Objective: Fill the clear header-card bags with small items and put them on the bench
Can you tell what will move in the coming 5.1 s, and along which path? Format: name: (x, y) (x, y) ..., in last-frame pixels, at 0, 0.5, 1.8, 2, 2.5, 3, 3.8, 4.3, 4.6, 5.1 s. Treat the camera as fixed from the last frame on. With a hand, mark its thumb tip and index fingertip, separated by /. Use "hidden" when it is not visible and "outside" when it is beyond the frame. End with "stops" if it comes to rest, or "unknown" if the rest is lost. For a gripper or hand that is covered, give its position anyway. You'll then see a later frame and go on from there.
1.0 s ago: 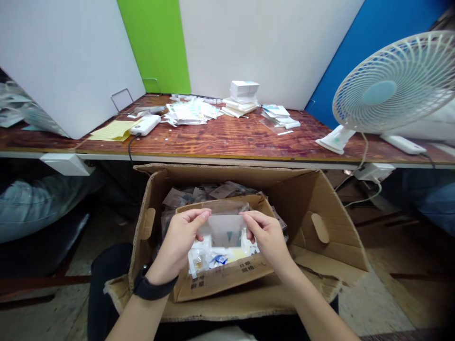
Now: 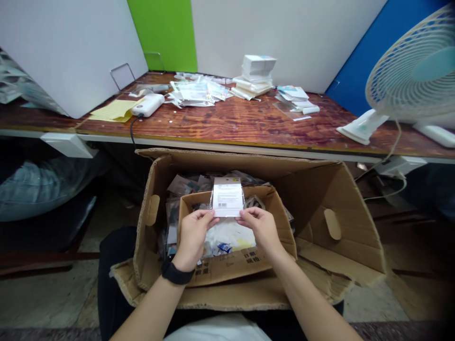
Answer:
left hand: (217, 211)/(216, 213) (216, 209)/(214, 211) (214, 212)/(209, 211) (213, 213)/(210, 210) (215, 211)/(206, 200) (213, 213)/(216, 217) (214, 215)/(219, 213) (215, 215)/(218, 212) (213, 214)/(213, 209) (223, 219)/(221, 207)

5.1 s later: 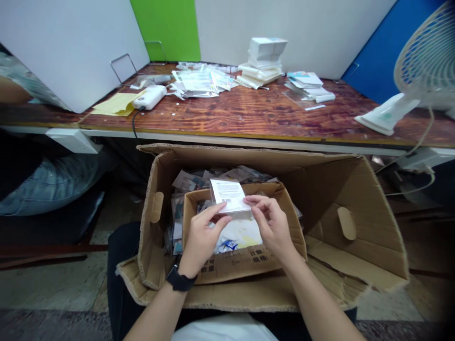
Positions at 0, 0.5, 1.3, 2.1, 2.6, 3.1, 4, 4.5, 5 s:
left hand: (229, 217)/(227, 204) (219, 208)/(221, 206) (216, 204)/(216, 203) (216, 205)/(214, 207) (217, 204)/(215, 208) (217, 205)/(215, 208) (219, 205)/(216, 209) (218, 203)/(222, 201) (216, 206)/(221, 204)
right hand: (254, 208)/(255, 210) (250, 211)/(257, 191) (242, 208)/(243, 212) (244, 205)/(246, 212) stops

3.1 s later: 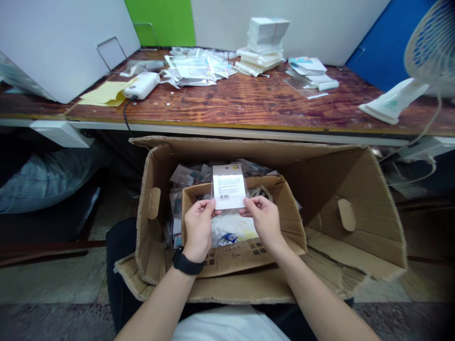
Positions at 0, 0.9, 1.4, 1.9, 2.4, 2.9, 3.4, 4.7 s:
clear bag with white header card: (229, 188) (230, 188) (230, 188) (229, 190) (227, 192) (231, 194) (232, 194) (233, 199)
left hand: (217, 199)/(214, 202) (218, 199)/(215, 203) (218, 197)/(221, 195) (215, 200)/(221, 198) (223, 198)/(228, 193) (219, 199)/(230, 195) (227, 201)/(233, 196) (218, 202)/(235, 201)
right hand: (244, 197)/(247, 204) (244, 198)/(247, 206) (245, 197)/(249, 204) (245, 197)/(249, 206) (243, 201)/(242, 206) (247, 202)/(242, 204) (249, 201)/(248, 211) (252, 204)/(250, 215)

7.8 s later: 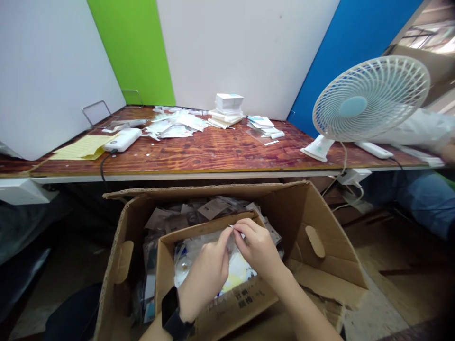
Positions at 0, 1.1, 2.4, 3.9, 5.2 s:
clear bag with white header card: (232, 248) (198, 256) (214, 242) (221, 230) (215, 222)
left hand: (225, 248)/(235, 228) (194, 232)/(188, 221) (217, 249)/(217, 226) (200, 243)/(202, 240) (202, 237)/(203, 240)
right hand: (239, 231)/(231, 233) (229, 247)/(221, 243) (213, 250)/(212, 228) (241, 242)/(237, 241) (229, 235)/(227, 240)

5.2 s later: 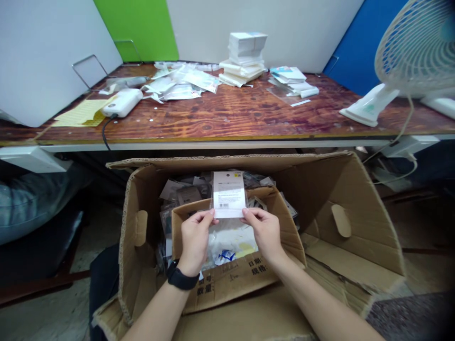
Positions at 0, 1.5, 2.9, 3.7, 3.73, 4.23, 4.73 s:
clear bag with white header card: (229, 195) (228, 195) (221, 213) (228, 214) (228, 214) hidden hidden
left hand: (214, 210)/(216, 213) (217, 210)/(215, 218) (224, 212)/(224, 204) (233, 224)/(232, 209) (232, 224)/(232, 209) (201, 208)/(207, 196) (241, 283)/(228, 287)
right hand: (245, 210)/(242, 213) (244, 206)/(247, 212) (248, 210)/(247, 220) (248, 208)/(249, 217) (249, 208)/(250, 217) (258, 193)/(246, 190) (281, 179)/(275, 176)

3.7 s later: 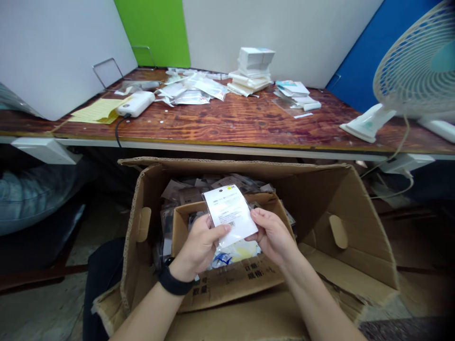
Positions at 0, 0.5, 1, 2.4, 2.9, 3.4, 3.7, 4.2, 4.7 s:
clear bag with white header card: hidden hidden hidden (171, 134) (215, 228) (222, 233) (220, 243) (218, 254) (216, 242)
white adhesive backing strip: hidden hidden hidden (155, 42) (213, 199) (221, 205) (225, 208) (231, 212) (254, 195)
left hand: (233, 225)/(234, 211) (204, 207)/(210, 197) (237, 285)/(225, 287) (178, 213)/(148, 182) (216, 215)/(222, 200) (223, 224)/(232, 208) (221, 224)/(233, 210) (221, 228)/(232, 215) (215, 214)/(213, 200)
right hand: (250, 211)/(250, 220) (260, 197)/(248, 194) (282, 185)/(276, 182) (167, 43)/(173, 55) (227, 206)/(213, 198) (229, 213)/(220, 210) (233, 208)/(227, 210) (235, 211)/(230, 214) (267, 191)/(266, 193)

